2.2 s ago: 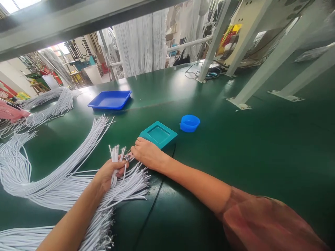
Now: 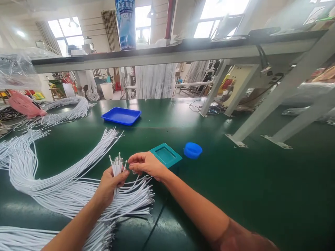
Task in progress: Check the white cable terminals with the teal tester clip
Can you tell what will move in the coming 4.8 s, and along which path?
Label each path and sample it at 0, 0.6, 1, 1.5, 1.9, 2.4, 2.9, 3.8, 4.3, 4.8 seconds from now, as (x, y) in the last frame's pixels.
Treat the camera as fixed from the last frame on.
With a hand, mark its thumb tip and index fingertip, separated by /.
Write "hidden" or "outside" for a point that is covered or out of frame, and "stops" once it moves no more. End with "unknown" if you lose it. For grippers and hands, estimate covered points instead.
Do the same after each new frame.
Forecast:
bundle of white cables: (117, 176) (119, 175) (115, 175) (115, 175) (116, 175) (115, 175) (117, 176) (124, 177) (125, 176) (120, 176)
left hand: (129, 171)/(125, 171) (130, 173)/(129, 167) (125, 167)/(125, 167) (126, 169)/(127, 170) (128, 173)/(128, 176) (126, 169)/(127, 173) (127, 170)/(129, 176) (136, 175)/(133, 176) (135, 175)/(133, 178) (131, 173)/(132, 170)
right hand: (128, 168)/(128, 164) (127, 166)/(130, 167) (128, 165)/(128, 165) (130, 171)/(127, 155) (129, 171)/(128, 170) (127, 165)/(126, 168) (130, 166)/(128, 170) (141, 169)/(143, 170) (146, 158)/(143, 148) (147, 156)/(143, 151)

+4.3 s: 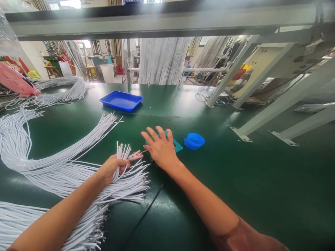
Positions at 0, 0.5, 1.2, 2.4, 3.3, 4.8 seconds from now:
bundle of white cables: (120, 162) (115, 163) (114, 161) (110, 161) (111, 161) (119, 163)
left hand: (131, 162)/(128, 165) (126, 160)/(128, 157) (128, 163)/(127, 160) (124, 159)/(123, 159) (124, 159)/(125, 161) (131, 164)/(130, 160)
right hand: (144, 146)/(141, 135) (145, 144)/(141, 139) (136, 142)/(136, 143) (126, 156)/(125, 151) (126, 154)/(123, 155) (140, 155)/(140, 157)

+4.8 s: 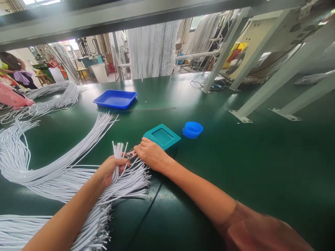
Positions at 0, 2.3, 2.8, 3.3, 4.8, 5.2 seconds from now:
bundle of white cables: (117, 162) (113, 167) (113, 164) stops
left hand: (130, 162)/(129, 158) (122, 173)/(128, 160) (122, 171)/(129, 161) (119, 169)/(123, 166) (124, 160)/(123, 165) (124, 160)/(125, 163)

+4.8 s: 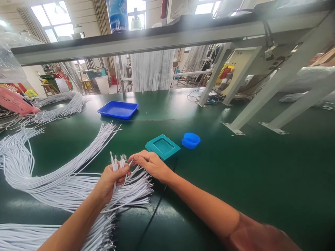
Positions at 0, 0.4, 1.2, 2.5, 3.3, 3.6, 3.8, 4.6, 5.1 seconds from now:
left hand: (130, 167)/(129, 172) (130, 167)/(130, 170) (131, 166)/(130, 162) (134, 168)/(132, 166) (131, 167)/(134, 168) (128, 163)/(131, 163) (134, 169)/(133, 166) (132, 170)/(130, 173) (130, 169)/(131, 171)
right hand: (134, 158)/(129, 164) (132, 163)/(131, 166) (139, 159)/(137, 158) (143, 153)/(140, 142) (137, 158)/(137, 153) (134, 162)/(135, 163) (133, 163)/(135, 163) (134, 175)/(129, 167) (131, 165)/(131, 164)

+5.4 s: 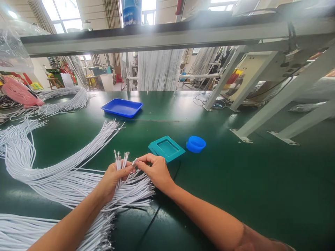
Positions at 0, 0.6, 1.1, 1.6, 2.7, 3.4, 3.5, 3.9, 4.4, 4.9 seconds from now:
left hand: (133, 166)/(134, 170) (134, 167)/(136, 158) (135, 168)/(135, 160) (133, 167)/(132, 162) (134, 168)/(133, 165) (134, 166)/(136, 167) (134, 166)/(137, 171) (129, 161)/(130, 160) (130, 164)/(129, 164) (132, 168)/(131, 169)
right hand: (136, 162)/(135, 165) (135, 166)/(134, 166) (136, 163)/(135, 167) (144, 162)/(140, 161) (150, 149)/(148, 136) (141, 153)/(139, 154) (135, 157)/(134, 158) (134, 157)/(134, 158) (133, 158)/(131, 156) (132, 166)/(132, 164)

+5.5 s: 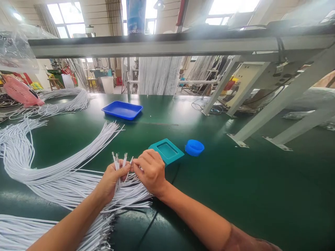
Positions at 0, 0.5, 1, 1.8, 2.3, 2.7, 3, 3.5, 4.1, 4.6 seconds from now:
left hand: (131, 165)/(131, 169) (132, 167)/(132, 166) (135, 170)/(134, 164) (136, 170)/(135, 167) (132, 168)/(133, 162) (136, 169)/(135, 180) (135, 168)/(135, 167) (133, 167)/(132, 167) (134, 170)/(134, 173) (134, 168)/(134, 173)
right hand: (134, 161)/(133, 166) (135, 163)/(134, 167) (145, 162)/(142, 163) (149, 152)/(147, 141) (152, 148)/(149, 142) (137, 163)/(137, 164) (136, 164)/(138, 164) (137, 166)/(134, 156) (135, 166)/(135, 165) (137, 166)/(136, 171)

